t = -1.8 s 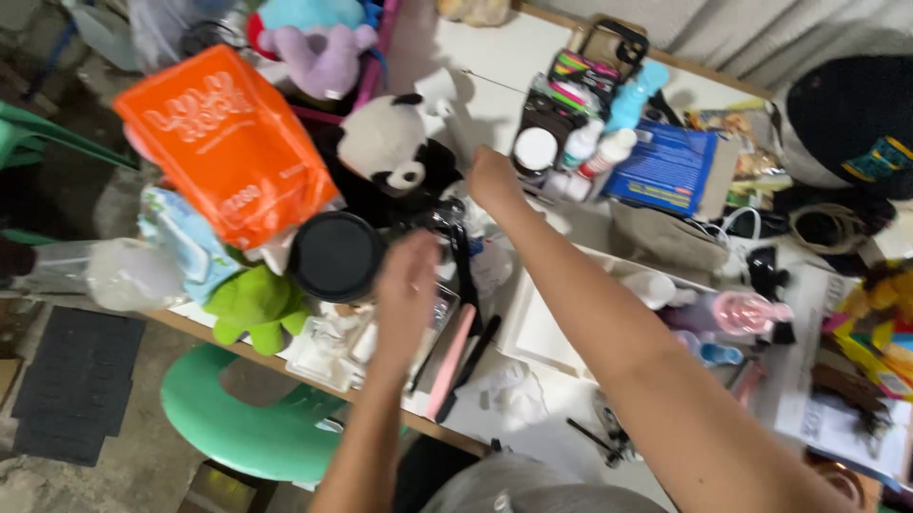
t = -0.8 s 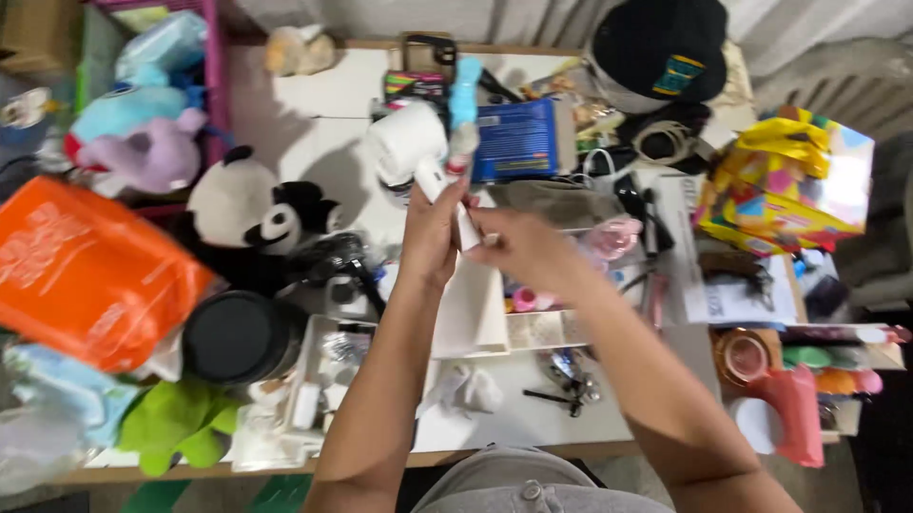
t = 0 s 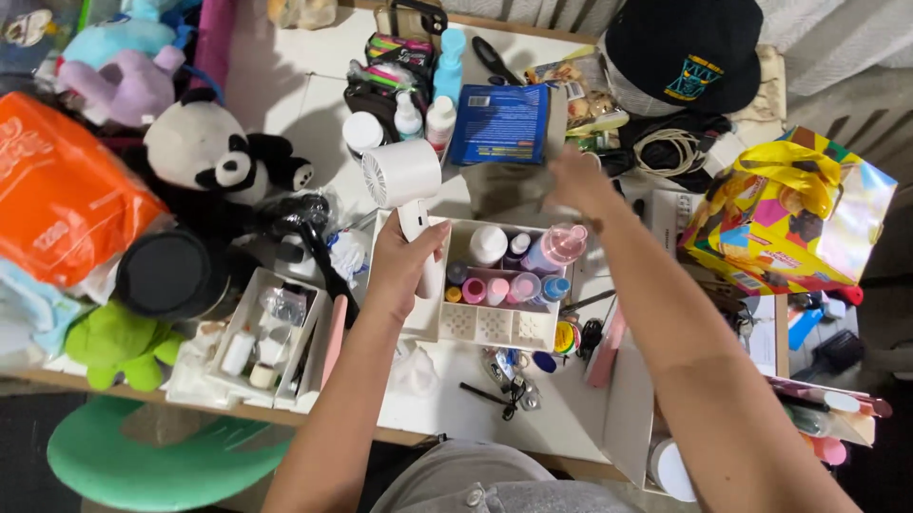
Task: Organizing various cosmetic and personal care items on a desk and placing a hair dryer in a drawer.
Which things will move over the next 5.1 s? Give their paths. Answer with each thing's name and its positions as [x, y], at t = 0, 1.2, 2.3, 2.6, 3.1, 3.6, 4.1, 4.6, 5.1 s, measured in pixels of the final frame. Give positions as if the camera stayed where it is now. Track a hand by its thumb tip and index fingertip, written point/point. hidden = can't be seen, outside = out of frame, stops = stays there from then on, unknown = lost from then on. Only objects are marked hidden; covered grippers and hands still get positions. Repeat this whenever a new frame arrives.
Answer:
white handheld hair dryer: [408, 197] outside outside outside outside outside hidden hidden hidden
gray-beige fabric pouch: [511, 192] outside outside outside outside outside outside hidden hidden
left hand: [445, 226]/[434, 218] outside outside outside outside outside unknown
right hand: [553, 205]/[557, 175] outside outside outside outside outside unknown

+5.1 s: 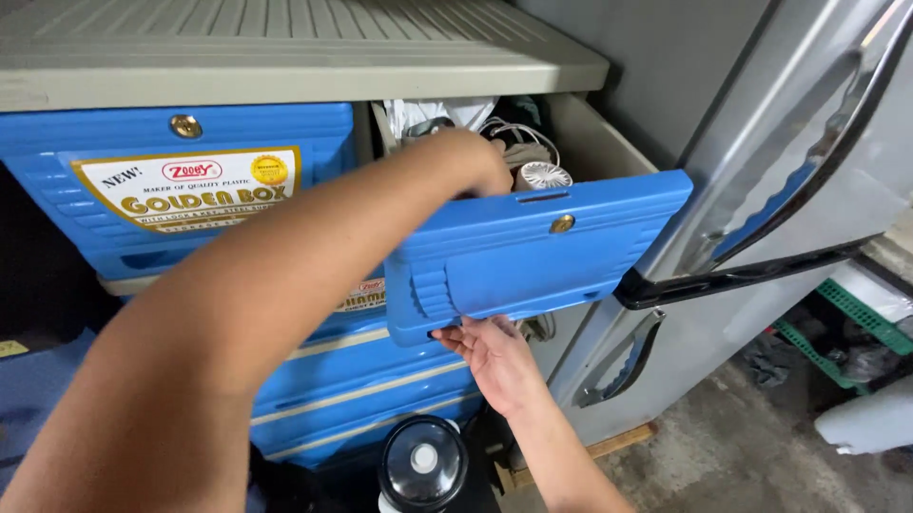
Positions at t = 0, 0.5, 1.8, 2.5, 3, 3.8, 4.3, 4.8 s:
small blue plastic drawer: [536, 256] [488, 201] hidden hidden hidden hidden hidden hidden
left hand: [521, 197]/[523, 161] [380, 76]/[354, 64] outside outside unknown
right hand: [469, 319]/[461, 314] [463, 227]/[428, 240] outside outside unknown

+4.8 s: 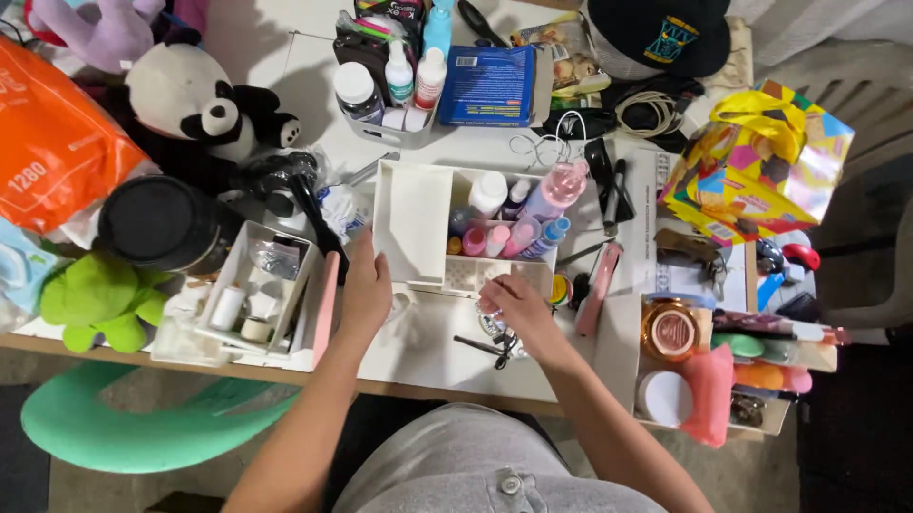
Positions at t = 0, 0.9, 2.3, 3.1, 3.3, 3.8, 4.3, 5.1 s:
white cosmetics organizer with bottles: [464, 228] [475, 256] [465, 222] stops
silver marker with black cap: [369, 168] [369, 168] [435, 259] [484, 314] [412, 320] [299, 326] [336, 292] [407, 272]
silver marker with black cap: [615, 195] [615, 195] [623, 189] [496, 311] [423, 320] [313, 319] [354, 295] [423, 269]
crumpled white wet wipe: [401, 304] [401, 304] [401, 304] [401, 304] [401, 304] [401, 304] [364, 332] [439, 302]
left hand: [381, 253]/[369, 225] [359, 214]/[356, 196] [452, 237]/[454, 245] [502, 311]/[504, 306] [434, 310]/[434, 302] [313, 302]/[313, 289] [340, 273]/[366, 268] [425, 270]/[451, 258]
right hand: [490, 286]/[484, 299] [460, 282]/[471, 287] [611, 212]/[627, 217] [518, 292]/[518, 282] [502, 307]/[503, 293] [435, 326]/[439, 318] [385, 338]/[386, 329] [444, 313]/[451, 291]

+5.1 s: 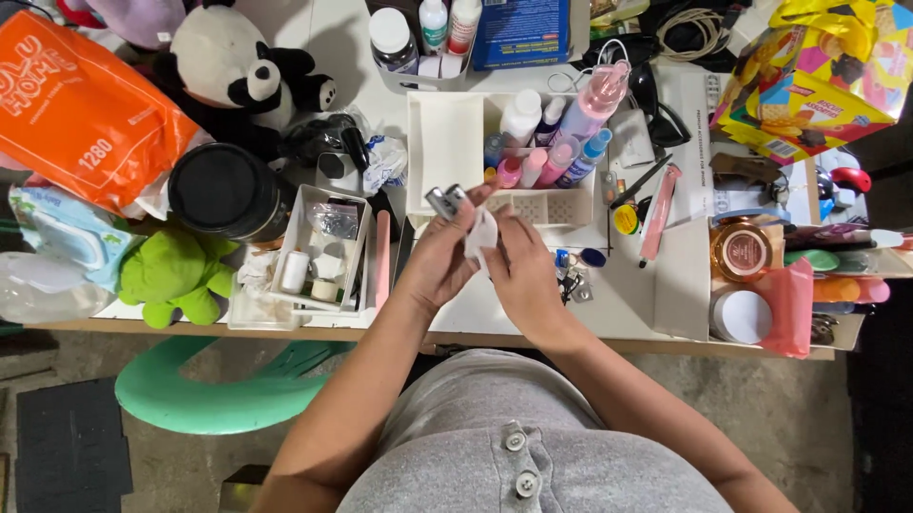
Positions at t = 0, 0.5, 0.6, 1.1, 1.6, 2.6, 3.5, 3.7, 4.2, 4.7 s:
silver marker with black cap: [447, 209] [469, 269] [463, 272] [469, 271] [411, 217] [434, 219] [499, 211] [514, 111] hidden hidden
silver marker with black cap: [462, 205] [483, 257] [480, 267] [479, 249] [421, 221] [440, 202] [508, 206] [524, 115] hidden hidden
crumpled white wet wipe: [482, 235] [496, 238] [501, 225] [512, 185] [429, 259] [475, 244] [481, 258] stops
left hand: [465, 204]/[489, 193] [491, 240]/[500, 235] [497, 251]/[502, 248] [496, 244]/[498, 246] [393, 194]/[422, 204] [436, 186]/[456, 202] [519, 240]/[511, 229] [454, 185]/[444, 167] [433, 175]/[426, 170] [431, 169]/[425, 166]
right hand: [487, 247]/[493, 224] [497, 237]/[495, 229] [504, 228]/[499, 218] [518, 176]/[502, 180] [448, 278]/[437, 268] [475, 264]/[483, 254] [513, 204]/[498, 182] [543, 81]/[545, 61] [483, 92]/[489, 87] [477, 129]/[484, 118]

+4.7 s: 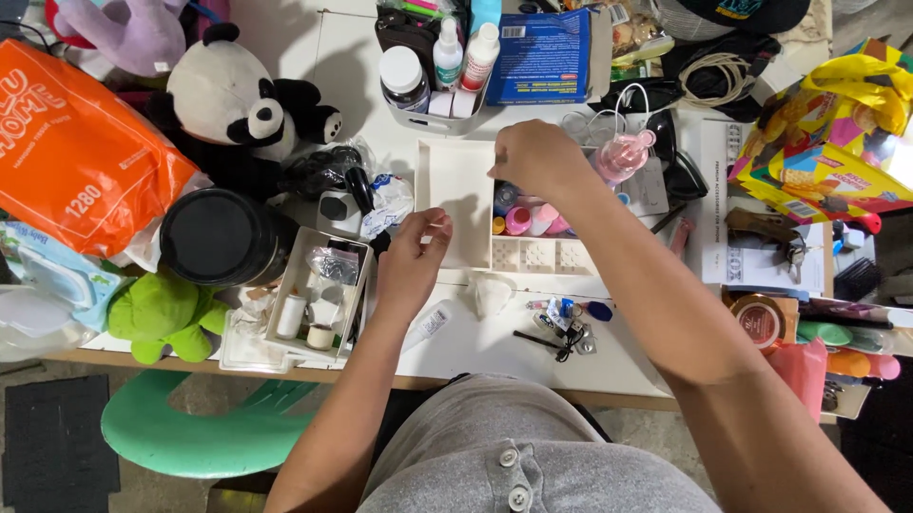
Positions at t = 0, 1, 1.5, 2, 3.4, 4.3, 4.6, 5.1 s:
long pink packaged tool: [679, 238] [679, 238] [679, 238] [674, 247] [630, 303] stops
bunch of dark cosmetic pencils: [666, 219] [666, 219] [666, 219] [666, 219] [617, 229] [627, 311] [536, 296] [546, 281]
left hand: [449, 224]/[441, 215] [445, 229]/[438, 215] [509, 265]/[509, 254] [525, 298]/[526, 286] [507, 311]/[505, 296] [483, 258]/[480, 252] [510, 267]/[511, 267] [505, 281]/[547, 304]
right hand: [496, 175]/[504, 162] [515, 165]/[505, 155] [632, 285]/[638, 267] [645, 284]/[650, 263] [614, 225]/[620, 215] [626, 259]/[614, 245] [527, 259]/[516, 255] [558, 229]/[544, 229]

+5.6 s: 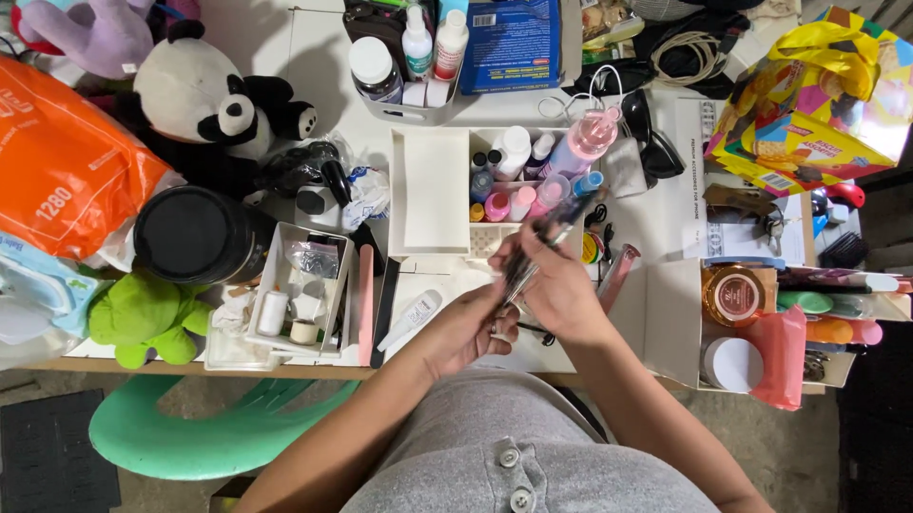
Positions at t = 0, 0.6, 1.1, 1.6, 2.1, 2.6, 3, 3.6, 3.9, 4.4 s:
bunch of dark cosmetic pencils: [542, 245] [498, 280] [470, 249] [576, 150] [523, 161] [529, 162] [528, 165] [535, 167] stops
left hand: [497, 280]/[512, 304] [476, 243]/[498, 233] [442, 219]/[458, 226] [487, 235]/[491, 217] [471, 236]/[481, 227] [473, 239]/[484, 230] [462, 245]/[474, 236] [454, 250]/[465, 242] [429, 270]/[437, 263] [371, 320]/[367, 308]
right hand: [530, 234]/[521, 234] [484, 305]/[497, 323] [527, 253]/[508, 251] [613, 154]/[603, 137] [555, 173]/[526, 149] [546, 143]/[539, 125] [559, 161]/[544, 155] [575, 121]/[560, 108] [600, 116]/[595, 110] [414, 315]/[396, 303]

